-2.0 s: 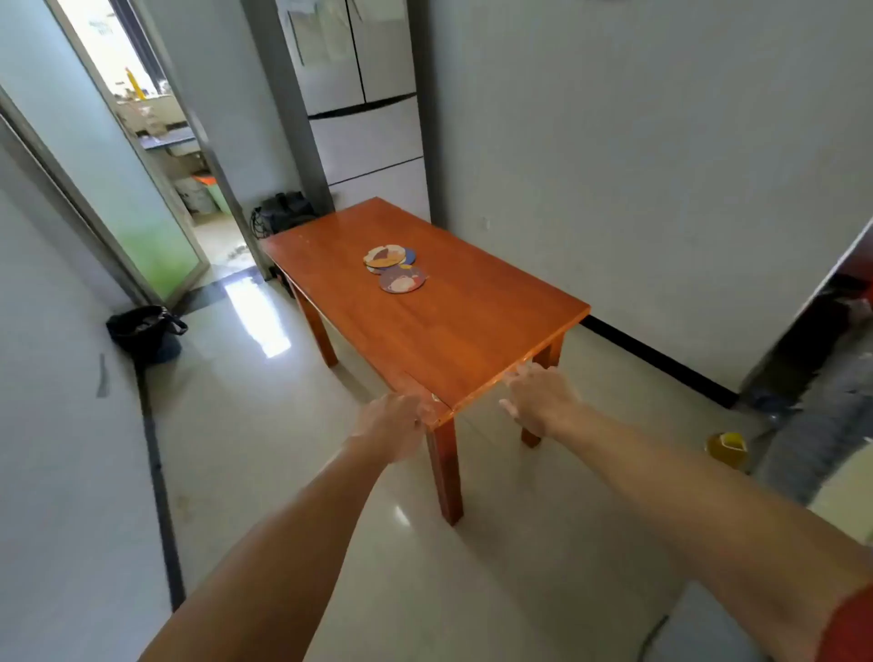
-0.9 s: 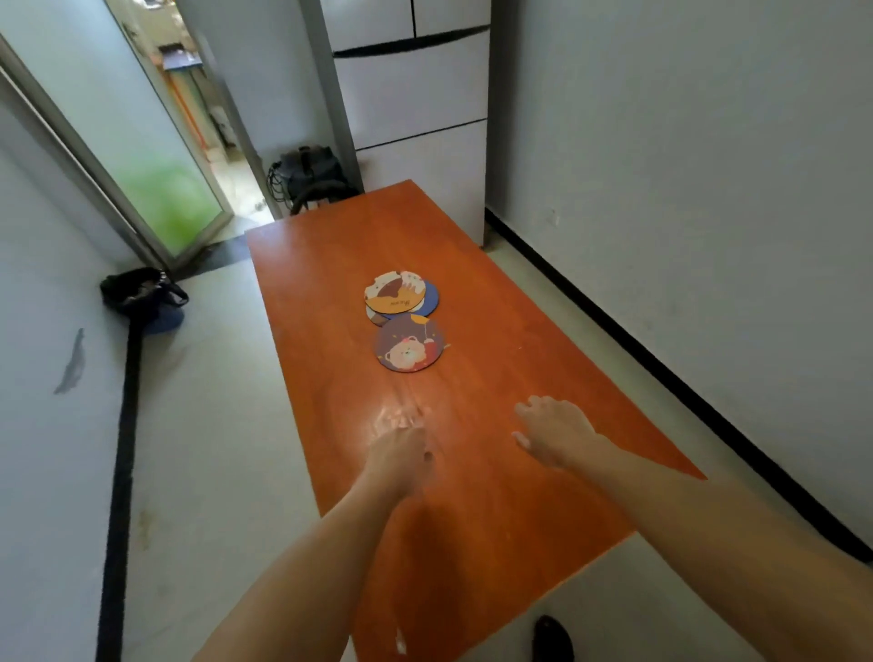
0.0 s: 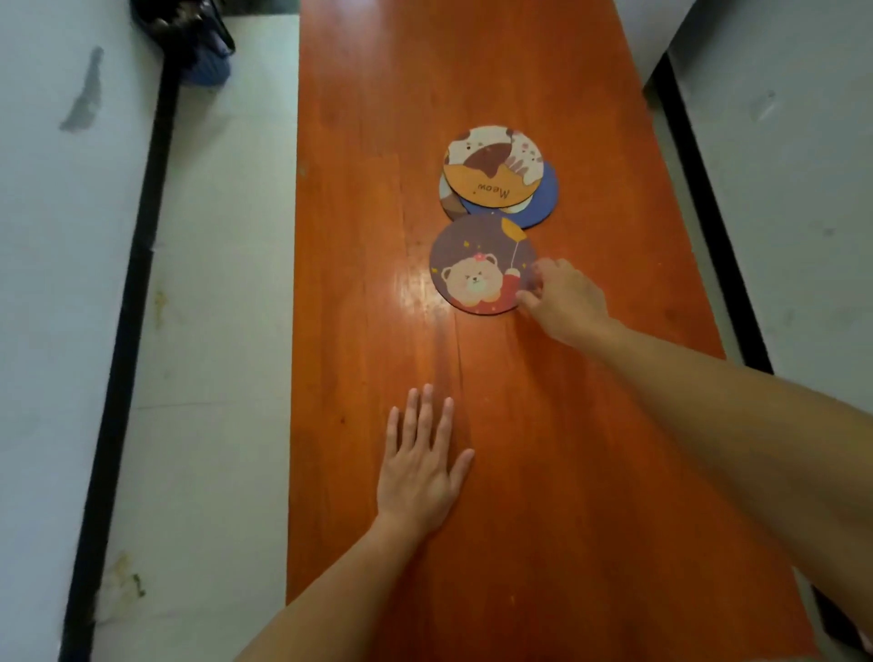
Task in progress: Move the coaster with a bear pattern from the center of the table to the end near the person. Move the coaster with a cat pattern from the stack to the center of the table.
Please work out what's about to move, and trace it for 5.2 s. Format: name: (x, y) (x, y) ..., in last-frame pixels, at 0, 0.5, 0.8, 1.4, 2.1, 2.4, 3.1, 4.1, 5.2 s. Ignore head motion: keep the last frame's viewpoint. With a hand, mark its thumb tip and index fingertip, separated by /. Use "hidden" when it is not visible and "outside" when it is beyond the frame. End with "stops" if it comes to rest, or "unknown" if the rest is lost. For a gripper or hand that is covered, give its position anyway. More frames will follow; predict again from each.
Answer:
purple coaster with white bear and balloon: (482, 265) (484, 264) (516, 313) (543, 557) (539, 595) (538, 599) (549, 578) stops
left hand: (469, 448)/(443, 400) (469, 450)/(443, 400) (470, 445)/(443, 396) (456, 565)/(431, 523) (461, 588)/(422, 537) (461, 587)/(423, 537) (631, 458)/(610, 451) (737, 269)/(726, 279) (609, 238)/(573, 253)
right hand: (520, 292)/(534, 277) (506, 269)/(522, 274) (546, 330)/(548, 325) (584, 573)/(582, 564) (569, 608)/(613, 617) (571, 619)/(624, 616) (811, 488)/(832, 491) outside (560, 117)/(555, 116)

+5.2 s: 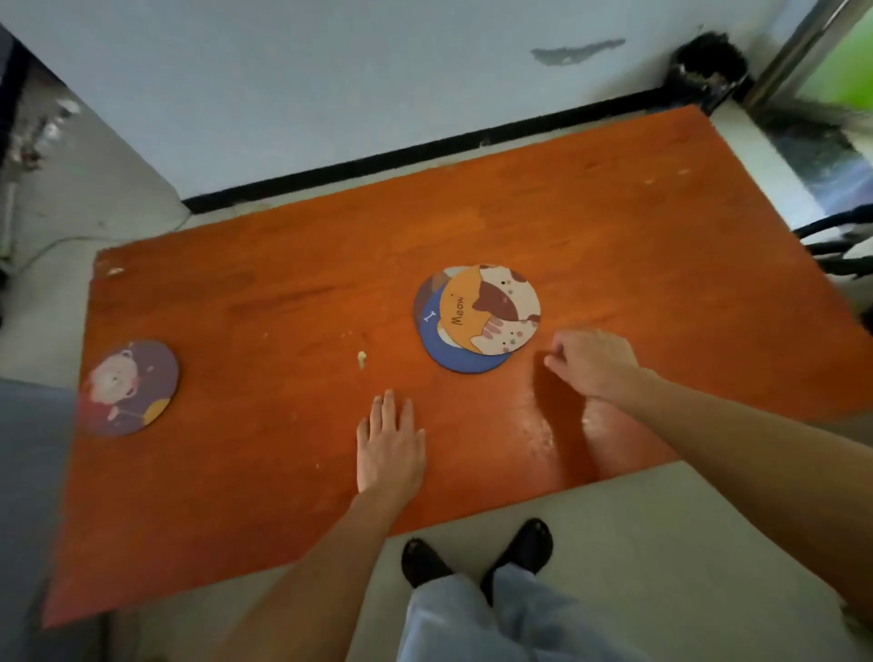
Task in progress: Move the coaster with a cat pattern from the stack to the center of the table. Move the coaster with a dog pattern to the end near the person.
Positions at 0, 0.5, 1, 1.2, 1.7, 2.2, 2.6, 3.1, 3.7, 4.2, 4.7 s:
orange Meow cat coaster: (490, 310) (487, 309) (496, 335) (497, 408) (487, 439) (487, 438) (489, 439) (495, 430) stops
left hand: (420, 426)/(406, 395) (426, 436)/(402, 401) (425, 436)/(402, 401) (425, 435)/(401, 400) (424, 434)/(401, 398) (426, 435)/(403, 399) (428, 437)/(405, 401) (530, 367)/(517, 369) outside/(841, 295) (787, 212)/(762, 219) (645, 265)/(637, 278)
right hand: (545, 353)/(556, 354) (500, 302)/(518, 264) (525, 346)/(522, 348) (529, 417)/(529, 420) (522, 445)/(529, 449) (521, 440)/(532, 436) (525, 442)/(552, 422) (704, 395)/(712, 384) outside outside (700, 202)/(681, 195)

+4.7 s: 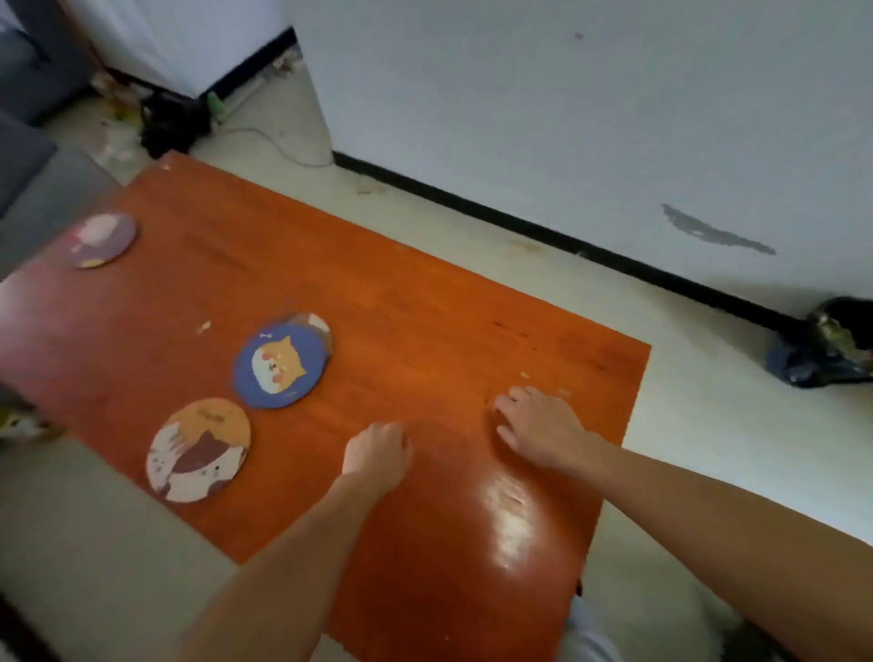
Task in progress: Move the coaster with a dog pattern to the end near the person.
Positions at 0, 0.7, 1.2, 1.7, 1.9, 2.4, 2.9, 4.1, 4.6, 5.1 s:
blue dog coaster: (280, 364) (280, 364) (280, 364) (274, 370) (289, 360) (480, 428) (544, 490) (538, 485) (549, 491) (549, 491)
left hand: (408, 435)/(402, 441) (371, 472)/(342, 464) (386, 480)/(339, 481) (386, 481)/(340, 481) (384, 481)/(338, 481) (418, 500)/(379, 497) (502, 543)/(458, 546) (502, 535)/(456, 541) (460, 464)/(462, 483) (545, 262)/(543, 278)
right hand: (495, 424)/(497, 407) (430, 396)/(425, 381) (300, 355)/(305, 331) (292, 366)/(294, 355) (309, 361)/(302, 349) (469, 409)/(464, 416) (513, 473)/(522, 476) (521, 468)/(486, 445) (549, 364)/(533, 351) (615, 206)/(603, 206)

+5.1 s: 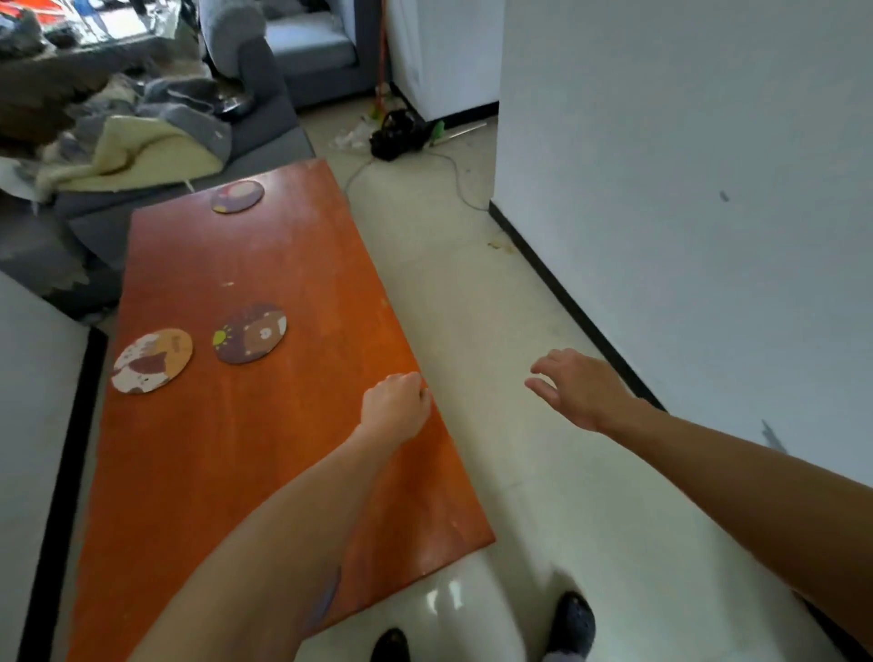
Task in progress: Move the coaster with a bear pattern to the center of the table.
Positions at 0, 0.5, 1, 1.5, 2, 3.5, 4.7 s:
brown coaster with bear and sun: (250, 333) (250, 333) (250, 333) (250, 333) (250, 333) (288, 313) (349, 294)
left hand: (423, 385)/(414, 398) (480, 336)/(473, 349) (470, 243)/(464, 255) (417, 221)/(417, 234) (346, 288)/(350, 300) (347, 313)/(332, 342) (351, 315)/(335, 342)
right hand: (528, 379)/(534, 372) (594, 296)/(594, 293) (543, 194)/(541, 194) (455, 162)/(450, 165) (353, 215)/(345, 218) (287, 289)/(281, 292) (342, 274)/(313, 273)

